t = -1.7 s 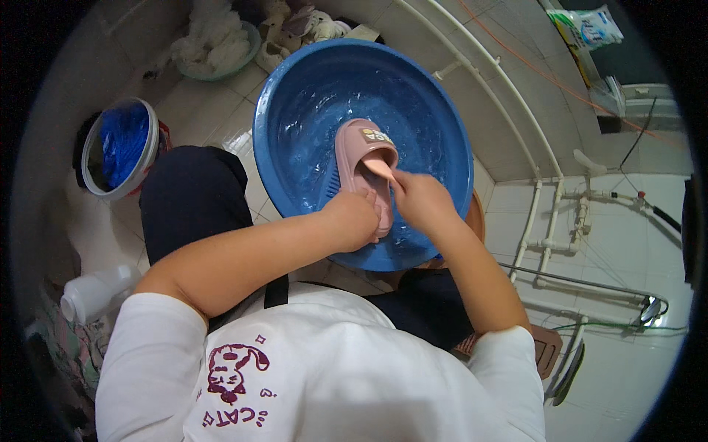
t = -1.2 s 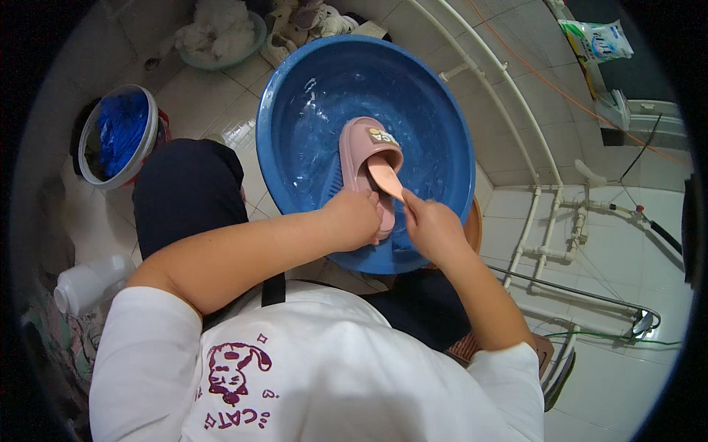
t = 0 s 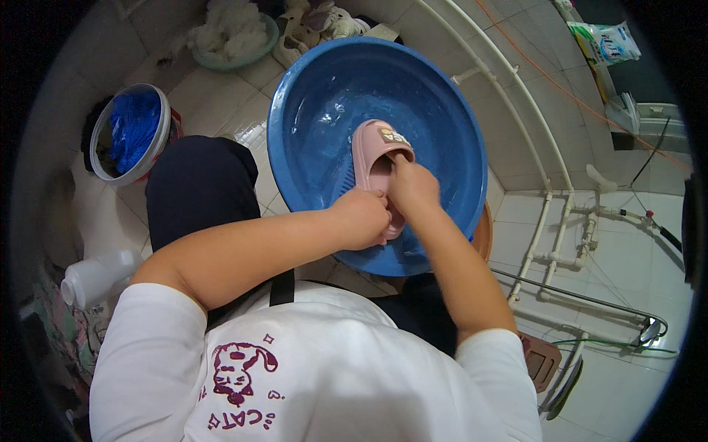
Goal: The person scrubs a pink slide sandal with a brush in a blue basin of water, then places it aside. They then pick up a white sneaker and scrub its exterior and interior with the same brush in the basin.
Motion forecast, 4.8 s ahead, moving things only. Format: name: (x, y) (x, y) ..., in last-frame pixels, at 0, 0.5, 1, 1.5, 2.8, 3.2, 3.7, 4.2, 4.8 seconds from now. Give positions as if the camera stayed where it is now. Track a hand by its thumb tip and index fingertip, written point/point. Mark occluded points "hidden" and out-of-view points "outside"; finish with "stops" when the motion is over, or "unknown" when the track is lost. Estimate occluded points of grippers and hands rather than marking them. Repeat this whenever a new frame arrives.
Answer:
pink slide sandal: (377, 175) (378, 176) (382, 176) (385, 178) (404, 167) (404, 173) (402, 173) (399, 165) (394, 156)
pink scrub brush: (395, 164) (395, 175) (396, 200) (402, 214) (451, 154) (435, 165) (417, 173) (426, 165) (383, 179)
left hand: (377, 244)/(376, 222) (367, 230)/(372, 223) (364, 223)/(370, 212) (356, 223)/(365, 209) (369, 187)/(372, 162) (370, 200)/(380, 179) (373, 200)/(379, 180) (371, 191)/(370, 170) (367, 184)/(359, 157)
right hand: (399, 171)/(401, 165) (404, 190)/(403, 184) (411, 227)/(409, 213) (419, 240)/(415, 229) (451, 179)/(451, 161) (438, 182)/(439, 172) (424, 189)/(424, 177) (431, 183)/(430, 172) (395, 196)/(396, 174)

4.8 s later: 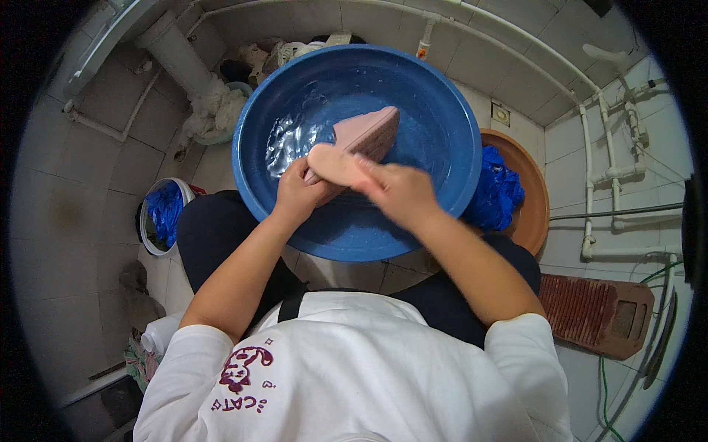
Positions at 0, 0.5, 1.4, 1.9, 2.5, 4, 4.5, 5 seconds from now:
pink slide sandal: (354, 145) (353, 155) (354, 162) (349, 148) (348, 148) (349, 142) (341, 132) (360, 147)
pink scrub brush: (347, 171) (417, 124) (389, 125) (431, 145) (365, 136) (347, 151) (415, 127) (426, 140)
left hand: (336, 182)/(326, 161) (331, 172)/(322, 159) (311, 151)/(329, 155) (298, 147)/(320, 150) (307, 145)/(330, 150) (306, 146)/(325, 150) (328, 170)/(314, 151) (333, 185)/(327, 162)
right hand: (362, 181)/(364, 161) (419, 134)/(425, 125) (388, 142)/(388, 132) (431, 152)/(433, 151) (375, 153)/(369, 136) (360, 166)/(358, 151) (417, 141)/(418, 134) (427, 157)/(432, 153)

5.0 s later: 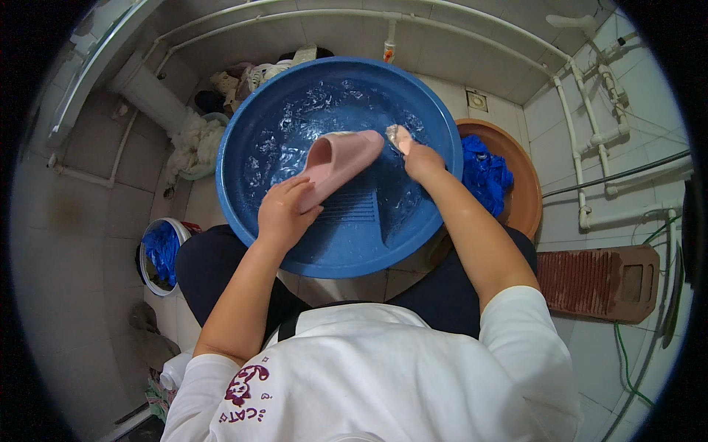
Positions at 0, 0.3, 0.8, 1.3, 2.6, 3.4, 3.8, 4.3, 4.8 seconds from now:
pink slide sandal: (337, 164) (341, 175) (326, 179) (323, 166) (344, 139) (347, 137) (328, 156) (316, 167) (312, 172)
pink scrub brush: (404, 143) (394, 128) (352, 140) (409, 151) (420, 91) (425, 87) (405, 143) (386, 148) (383, 145)
left hand: (318, 205)/(308, 183) (312, 198)/(290, 182) (308, 195)/(286, 173) (296, 191)/(274, 169) (290, 168)/(285, 162) (301, 182)/(285, 157) (314, 178)/(304, 160) (313, 178)/(320, 161) (311, 175)/(317, 164)
right hand: (408, 160)/(411, 154) (394, 140)/(397, 134) (364, 149)/(362, 134) (412, 155)/(418, 155) (399, 111)/(403, 89) (418, 102)/(406, 89) (384, 132)/(386, 136) (362, 152)/(369, 148) (391, 129)/(384, 139)

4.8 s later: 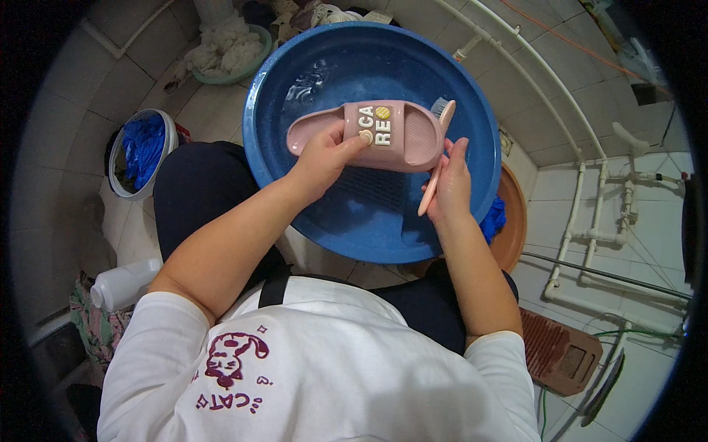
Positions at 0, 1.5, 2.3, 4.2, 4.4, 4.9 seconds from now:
pink slide sandal: (367, 135) (353, 137) (347, 136) (360, 141) stops
pink scrub brush: (440, 146) (404, 157) (407, 141) (434, 157) (431, 141) (346, 96)
left hand: (368, 138)/(373, 129) (384, 151)/(392, 144) (384, 142)/(393, 136) (359, 123)/(356, 129) (353, 122)/(353, 122) (356, 128)/(358, 120)
right hand: (460, 138)/(439, 140) (404, 174)/(410, 147) (409, 159)/(415, 138) (425, 162)/(439, 148) (427, 145)/(437, 134) (355, 111)/(357, 90)

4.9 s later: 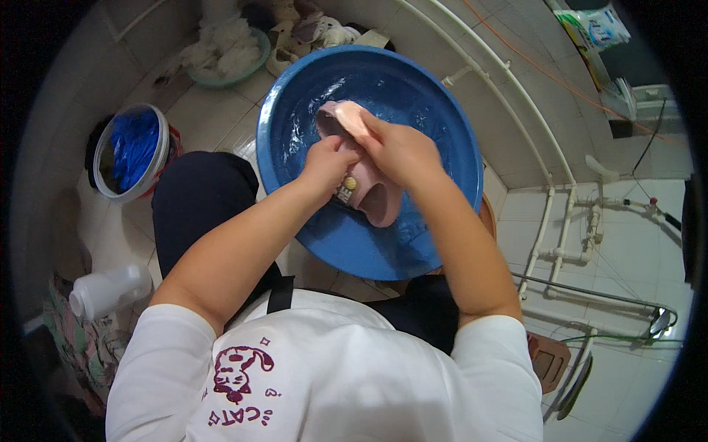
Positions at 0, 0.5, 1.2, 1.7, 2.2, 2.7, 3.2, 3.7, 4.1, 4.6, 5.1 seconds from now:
pink slide sandal: (360, 169) (359, 165) (360, 164) (365, 166) (382, 153) (378, 159) (370, 140) (354, 147) (350, 152) (358, 154) (361, 157)
pink scrub brush: (358, 125) (375, 111) (401, 173) (417, 224) (442, 178) (438, 159) (443, 156) (398, 174) (395, 184) (431, 196) (444, 197)
left hand: (361, 154)/(362, 145) (359, 151)/(358, 143) (363, 150)/(357, 144) (362, 148)/(356, 143) (357, 136)/(361, 132) (363, 160)/(375, 131) (358, 148)/(369, 121) (367, 164)/(374, 144) (371, 166)/(378, 150) (379, 170)/(386, 154) (379, 172)/(386, 155)
right hand: (367, 141)/(368, 119) (379, 117)/(387, 106) (406, 193)/(412, 163) (416, 238)/(414, 212) (413, 192)/(454, 160) (429, 163)/(440, 147) (431, 163)/(444, 146) (406, 190)/(423, 156) (400, 198)/(420, 162) (419, 204)/(440, 172) (429, 207)/(452, 178)

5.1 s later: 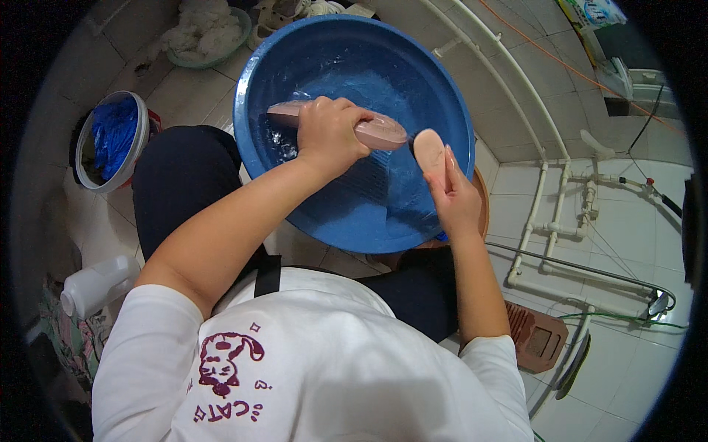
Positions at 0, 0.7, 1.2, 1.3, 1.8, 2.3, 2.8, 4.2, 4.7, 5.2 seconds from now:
pink slide sandal: (345, 124) (341, 123) (339, 127) (340, 126) (339, 126) (337, 128) (348, 128) (359, 100) (361, 121) (355, 133)
pink scrub brush: (435, 164) (420, 138) (413, 137) (414, 139) (415, 138) (411, 135) (418, 152) (413, 159) (411, 116) (385, 132)
left hand: (365, 139)/(371, 121) (366, 144)/(369, 124) (372, 146)/(367, 125) (373, 147)/(367, 125) (373, 148)/(368, 127) (375, 149)/(367, 126) (375, 147)/(367, 121) (343, 106)/(338, 75) (330, 130)/(352, 100) (337, 134)/(359, 114)
right hand: (419, 174)/(443, 144) (396, 140)/(419, 120) (389, 150)/(412, 116) (389, 149)/(412, 115) (390, 152)/(414, 115) (392, 146)/(414, 112) (421, 135)/(413, 144) (409, 150)/(411, 151) (401, 117)/(412, 99) (383, 148)/(393, 109)

